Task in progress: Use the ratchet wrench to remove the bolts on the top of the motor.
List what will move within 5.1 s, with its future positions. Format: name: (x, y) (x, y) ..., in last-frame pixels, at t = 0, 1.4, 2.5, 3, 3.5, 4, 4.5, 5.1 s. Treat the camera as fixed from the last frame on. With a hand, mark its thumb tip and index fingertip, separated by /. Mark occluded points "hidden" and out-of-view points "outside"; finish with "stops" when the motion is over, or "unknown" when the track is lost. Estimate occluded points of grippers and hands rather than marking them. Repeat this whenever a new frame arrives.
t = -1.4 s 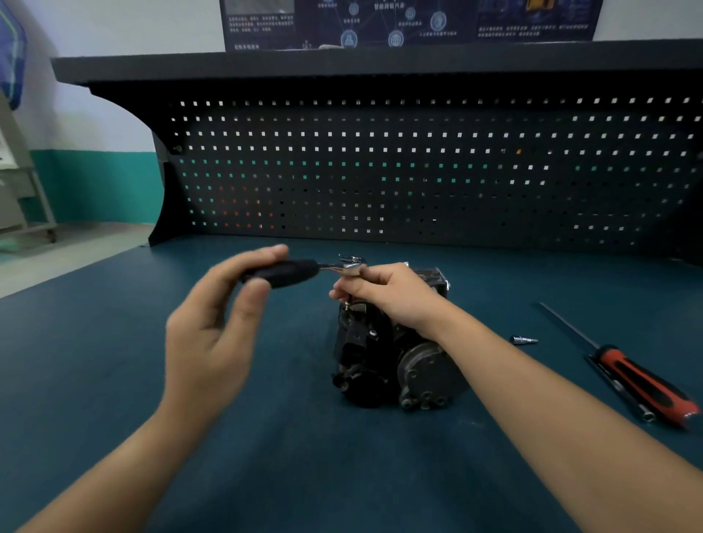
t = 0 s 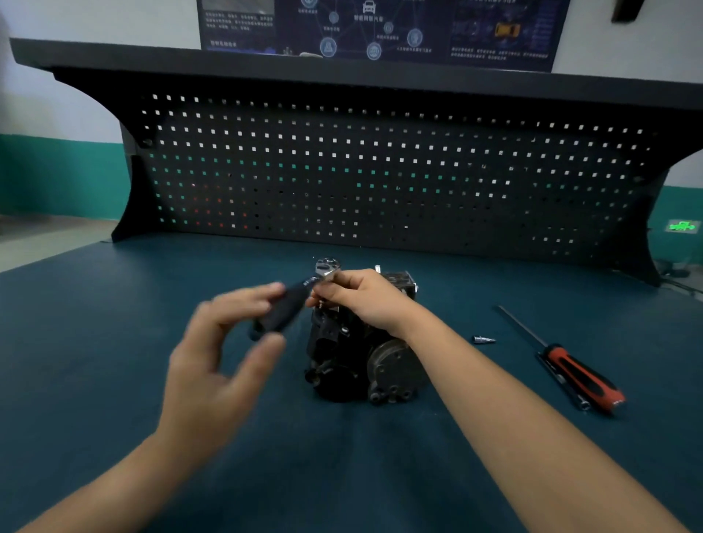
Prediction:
black-handled ratchet wrench: (301, 292) (265, 252) (274, 246) (335, 312) (270, 249) (323, 310) (275, 247) (294, 264)
left hand: (280, 326)/(279, 312) (206, 232)/(222, 233) (215, 215)/(230, 218) (353, 321)/(360, 293) (210, 221)/(230, 220) (349, 319)/(328, 293) (225, 223)/(241, 226) (260, 248)/(254, 241)
right hand: (313, 287)/(307, 296) (313, 282)/(306, 291) (316, 279)/(312, 290) (328, 292)/(322, 297) (313, 279)/(305, 290) (320, 287)/(309, 285) (316, 277)/(307, 289) (315, 280)/(312, 283)

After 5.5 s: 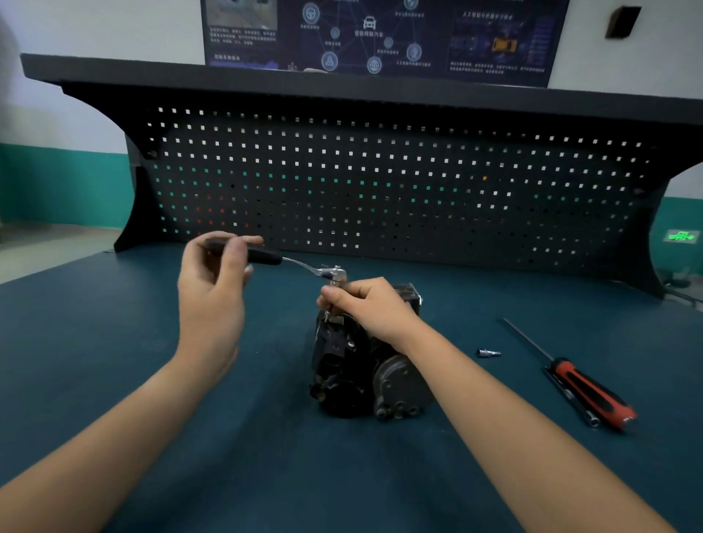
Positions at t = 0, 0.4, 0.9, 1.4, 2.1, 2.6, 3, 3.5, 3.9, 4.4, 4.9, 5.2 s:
black-handled ratchet wrench: (280, 258) (309, 282) (296, 278) (301, 282) (317, 310) (271, 261) (316, 307) (270, 262) (292, 286) (270, 258) (276, 254) (288, 257)
left hand: (248, 238)/(243, 238) (291, 276)/(281, 266) (285, 288)/(269, 272) (291, 289)/(269, 275) (343, 341)/(314, 310) (234, 250)/(233, 241) (333, 335)/(308, 313) (229, 251)/(228, 242) (294, 314)/(269, 290) (226, 240)/(228, 237) (232, 233)/(232, 227) (248, 237)/(260, 238)
right hand: (321, 288)/(319, 304) (320, 296)/(319, 302) (318, 290)/(313, 304) (320, 298)/(318, 304) (318, 296)/(315, 299) (320, 295)/(314, 304) (321, 299)/(318, 297) (318, 293)/(314, 300) (320, 291)/(319, 289) (319, 292)/(316, 289) (317, 294)/(324, 295) (318, 291)/(320, 295)

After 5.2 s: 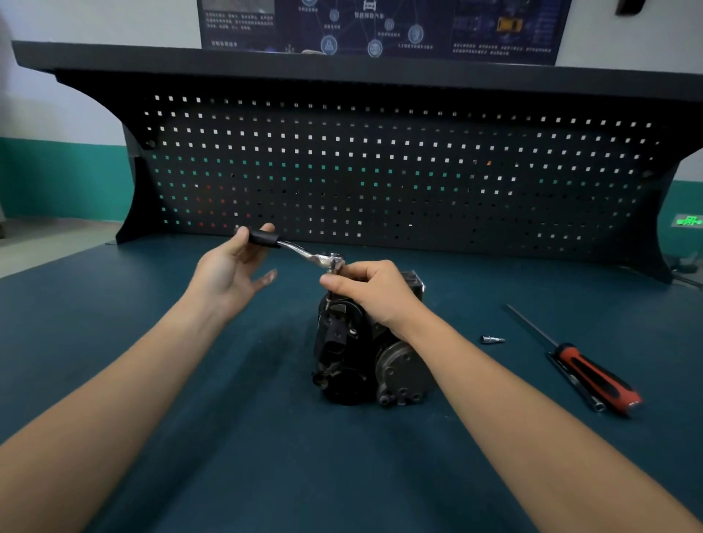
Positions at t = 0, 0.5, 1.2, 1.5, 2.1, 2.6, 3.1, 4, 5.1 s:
black-handled ratchet wrench: (288, 245) (291, 274) (272, 247) (279, 239) (264, 260) (277, 254) (275, 263) (282, 239) (316, 222)
left hand: (248, 225)/(259, 226) (265, 298)/(253, 278) (223, 234)/(223, 235) (227, 219)/(228, 217) (213, 256)/(206, 261) (230, 240)/(235, 244) (219, 272)/(208, 265) (276, 248)/(284, 242) (199, 317)/(201, 310)
right hand: (319, 279)/(321, 282) (317, 282)/(319, 283) (321, 274)/(329, 285) (322, 277)/(324, 282) (314, 281)/(321, 281) (319, 286)/(317, 280) (319, 277)/(321, 281) (330, 272)/(329, 249) (347, 261)/(351, 244)

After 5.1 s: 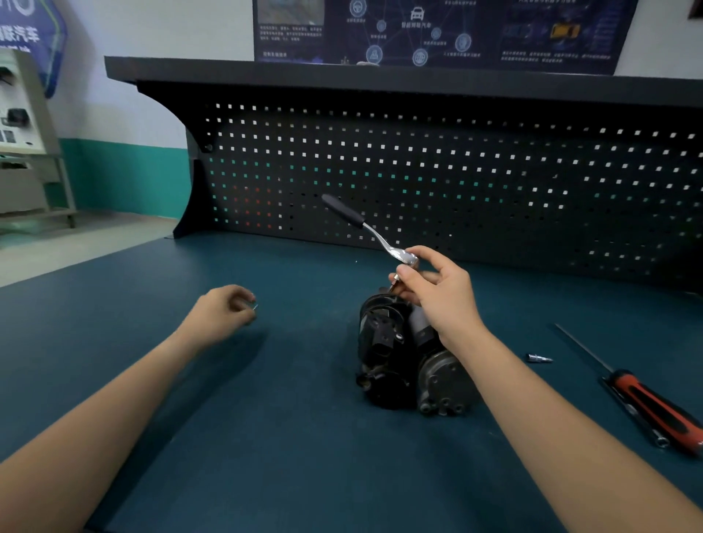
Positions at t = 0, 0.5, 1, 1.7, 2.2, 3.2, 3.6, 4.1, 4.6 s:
black-handled ratchet wrench: (368, 227) (363, 235) (359, 246) (362, 266) (359, 265) (362, 268) (363, 288) (360, 267) (344, 283)
small silver bolt: (252, 307) (238, 330) hidden hidden hidden (248, 334) stops
left hand: (249, 311)/(252, 305) (230, 327)/(236, 328) (308, 232)/(310, 225) (318, 242)/(321, 243) (314, 237)/(320, 240) (334, 233)/(331, 236) (338, 278)/(336, 272) (318, 236)/(323, 236) (300, 264)/(303, 259)
right hand: (396, 268)/(402, 251) (396, 270)/(400, 253) (398, 282)/(399, 265) (404, 311)/(409, 288) (401, 311)/(408, 290) (397, 316)/(397, 296) (389, 317)/(391, 316) (391, 313)/(407, 326) (386, 304)/(397, 333)

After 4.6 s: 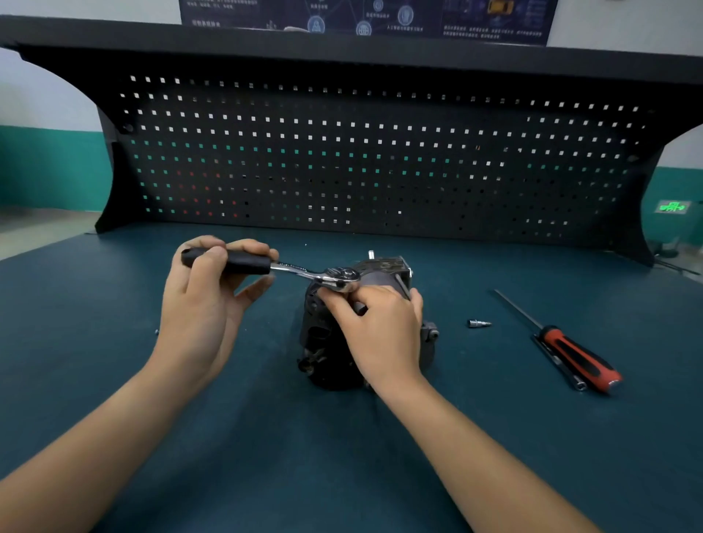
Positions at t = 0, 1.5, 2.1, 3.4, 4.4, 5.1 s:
black-handled ratchet wrench: (274, 266) (288, 301) (270, 267) (272, 281) (273, 263) (287, 266)
left hand: (221, 250)/(221, 243) (244, 344)/(244, 307) (210, 259)/(220, 265) (216, 276)/(212, 268) (223, 253)/(222, 246) (236, 253)/(237, 243)
right hand: (321, 285)/(336, 313) (328, 284)/(331, 315) (332, 283)/(335, 315) (330, 293)/(330, 312) (330, 302)/(329, 280) (336, 309)/(333, 300)

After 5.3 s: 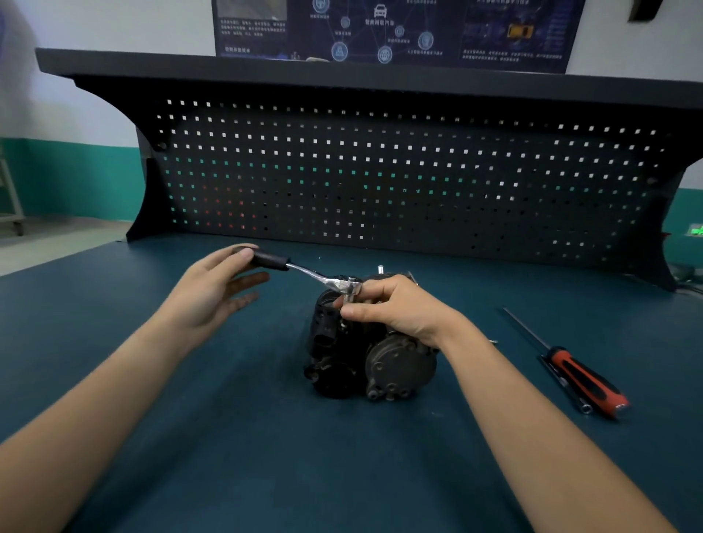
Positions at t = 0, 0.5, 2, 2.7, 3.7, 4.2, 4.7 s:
black-handled ratchet wrench: (297, 267) (297, 284) (315, 306) (291, 283) (307, 300) (298, 262) (292, 272)
left hand: (248, 252)/(258, 249) (266, 290)/(248, 271) (298, 316)/(276, 297) (236, 269)/(238, 262) (283, 304)/(258, 301) (260, 240)/(266, 246) (255, 261)/(257, 248)
right hand: (337, 312)/(332, 305) (340, 313)/(333, 297) (346, 289)/(333, 275) (359, 279)/(334, 277) (354, 281)/(339, 272) (349, 286)/(346, 274) (352, 286)/(347, 279)

